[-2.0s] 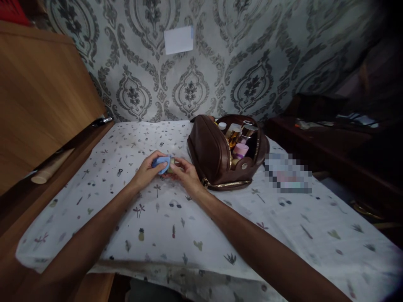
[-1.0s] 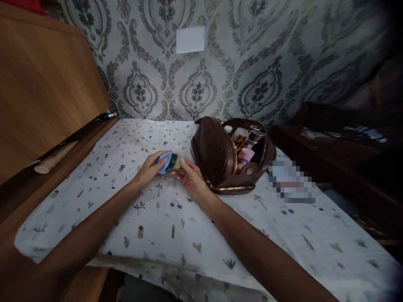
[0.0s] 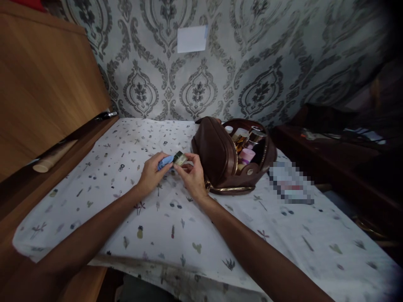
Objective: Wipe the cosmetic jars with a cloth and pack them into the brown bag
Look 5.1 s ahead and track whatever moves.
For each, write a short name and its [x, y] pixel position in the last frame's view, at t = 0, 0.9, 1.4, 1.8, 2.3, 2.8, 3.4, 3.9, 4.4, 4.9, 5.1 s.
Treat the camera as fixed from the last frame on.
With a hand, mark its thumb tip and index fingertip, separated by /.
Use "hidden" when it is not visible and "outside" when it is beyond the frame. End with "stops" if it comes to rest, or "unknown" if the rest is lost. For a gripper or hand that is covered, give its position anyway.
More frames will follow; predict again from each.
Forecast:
blue cloth: [166, 162] [167, 164] [170, 163] [165, 158] [170, 162] [166, 159] [168, 165] [168, 170] [168, 166] [168, 171] [168, 170]
pale jar with dark green lid: [179, 159] [180, 163] [178, 163] [175, 160] [179, 164] [176, 162] [178, 162] [178, 166] stops
left hand: [172, 163]/[171, 162] [173, 164]/[177, 159] [178, 169]/[176, 151] [174, 162]/[173, 151] [175, 165]/[179, 159] [176, 167]/[173, 152] [178, 173]/[177, 161] [174, 160]/[177, 162] [176, 166]/[177, 159] [174, 161]/[177, 163] [173, 160]/[177, 163]
right hand: [174, 165]/[184, 155] [173, 166]/[178, 159] [183, 156]/[174, 158] [178, 160]/[178, 162] [177, 162]/[176, 161] [179, 159]/[181, 161] [178, 169]/[185, 159] [175, 174]/[180, 158] [175, 173]/[181, 159] [177, 175]/[177, 158] [175, 174]/[183, 156]

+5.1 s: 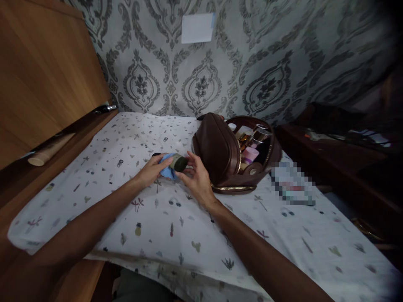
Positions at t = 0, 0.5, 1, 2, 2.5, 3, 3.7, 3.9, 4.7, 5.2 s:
blue cloth: [167, 167] [167, 166] [167, 166] [168, 161] [167, 169] [205, 137] [235, 142] [234, 149] [235, 157] [231, 159]
pale jar with dark green lid: [179, 164] [180, 164] [182, 165] [174, 169] [178, 166] [225, 148] [278, 150] [273, 158] [272, 168] [273, 165]
left hand: [174, 157]/[177, 160] [173, 157]/[173, 162] [175, 162]/[172, 165] [175, 158]/[178, 162] [179, 148]/[175, 165] [226, 121]/[202, 139] [255, 135]/[251, 138] [252, 143]/[251, 146] [243, 156]/[239, 157] [241, 155]/[240, 158]
right hand: [175, 171]/[183, 153] [176, 173]/[179, 155] [175, 172]/[185, 155] [173, 172]/[175, 164] [175, 176]/[177, 156] [216, 162]/[223, 133] [268, 158]/[272, 138] [261, 168]/[269, 144] [256, 181]/[272, 155] [262, 180]/[266, 152]

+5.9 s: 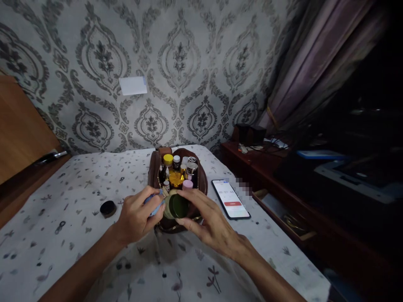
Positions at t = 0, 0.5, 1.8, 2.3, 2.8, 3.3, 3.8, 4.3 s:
blue cloth: [154, 206] [153, 205] hidden hidden hidden [157, 166] stops
pale jar with dark green lid: [176, 206] [182, 181] [169, 156] [168, 161] [168, 162] [170, 165] stops
shiny pink cosmetic tube: hidden hidden hidden hidden hidden [184, 167] [185, 163] [182, 138]
left hand: [161, 202]/[162, 202] [161, 201]/[161, 203] [163, 171]/[163, 175] [161, 170]/[163, 175] unknown
right hand: [179, 219]/[175, 194] [184, 189]/[183, 171] [172, 163]/[167, 157] [170, 168]/[166, 160] [172, 163]/[166, 159] [181, 163]/[183, 164] [192, 172]/[187, 167] [189, 110]/[186, 118]

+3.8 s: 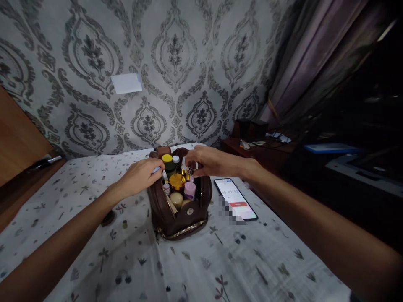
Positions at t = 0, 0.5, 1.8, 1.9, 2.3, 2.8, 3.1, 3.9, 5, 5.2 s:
shiny pink cosmetic tube: [185, 164] [181, 138] [171, 170] [171, 169] [171, 173] [177, 168] [177, 169] [174, 169] stops
left hand: [160, 169]/[164, 171] [161, 168]/[164, 167] [160, 169]/[165, 171] [160, 170]/[165, 172] [161, 171]/[168, 172] [168, 172]/[173, 166] [168, 171]/[172, 166] [166, 169]/[169, 168] stops
right hand: [194, 174]/[188, 169] [187, 106]/[184, 115] [166, 179]/[170, 175] [166, 180]/[169, 174] [178, 178]/[169, 173] [179, 179]/[173, 169] [181, 178]/[173, 169] [175, 179]/[177, 169] [188, 173]/[182, 168] [186, 173]/[181, 164]

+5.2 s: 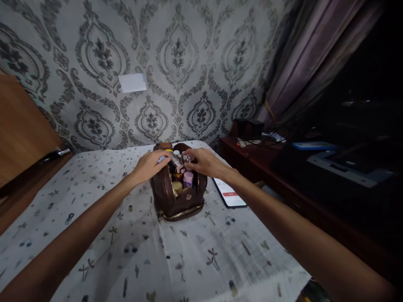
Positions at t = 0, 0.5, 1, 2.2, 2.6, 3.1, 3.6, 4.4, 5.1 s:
blue cloth: [161, 159] [121, 170] [112, 199] hidden [122, 214] [124, 216] [124, 216] [130, 226] [129, 225]
small dark jar with black lid: [117, 203] [117, 203] hidden [132, 200] [131, 203] [130, 207] [130, 207] [135, 213] [135, 213]
left hand: [169, 158]/[172, 159] [129, 155]/[132, 156] [119, 201]/[119, 197] unknown
right hand: [186, 164]/[182, 157] [189, 159]/[184, 155] [133, 221]/[122, 218] [127, 206]/[134, 202] [124, 212]/[133, 205] [124, 213]/[132, 208] [124, 212]/[131, 210] [132, 203]/[135, 218] [133, 207]/[135, 219]

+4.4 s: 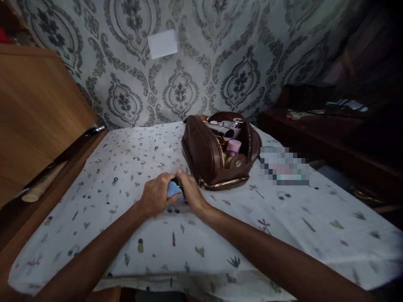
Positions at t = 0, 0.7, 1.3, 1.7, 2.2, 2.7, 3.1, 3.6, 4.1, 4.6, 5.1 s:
blue cloth: [174, 190] [174, 189] [165, 190] [163, 183] [163, 183] [169, 185] [160, 182] [157, 181] [160, 183] [160, 184] [159, 190]
small dark jar with black lid: [176, 180] [176, 180] [173, 177] [171, 175] [175, 175] [175, 178] [172, 178] [170, 179] [169, 174] [169, 177] [167, 177]
left hand: [180, 192]/[176, 177] [178, 187]/[172, 178] [165, 173]/[167, 177] [167, 170]/[164, 169] [166, 171]/[168, 173] [176, 183]/[174, 176] [165, 173]/[160, 183] [161, 169]/[159, 170] [158, 165]/[163, 174] [163, 170]/[168, 172] [162, 167]/[166, 174]
right hand: [177, 167]/[178, 183] [177, 171]/[179, 184] [171, 179]/[170, 183] [175, 167]/[170, 169] [177, 164]/[173, 168] [178, 167]/[172, 176] [172, 172]/[172, 175] [166, 184]/[167, 175] [168, 177]/[169, 171] [165, 182]/[171, 174] [163, 186]/[165, 170]

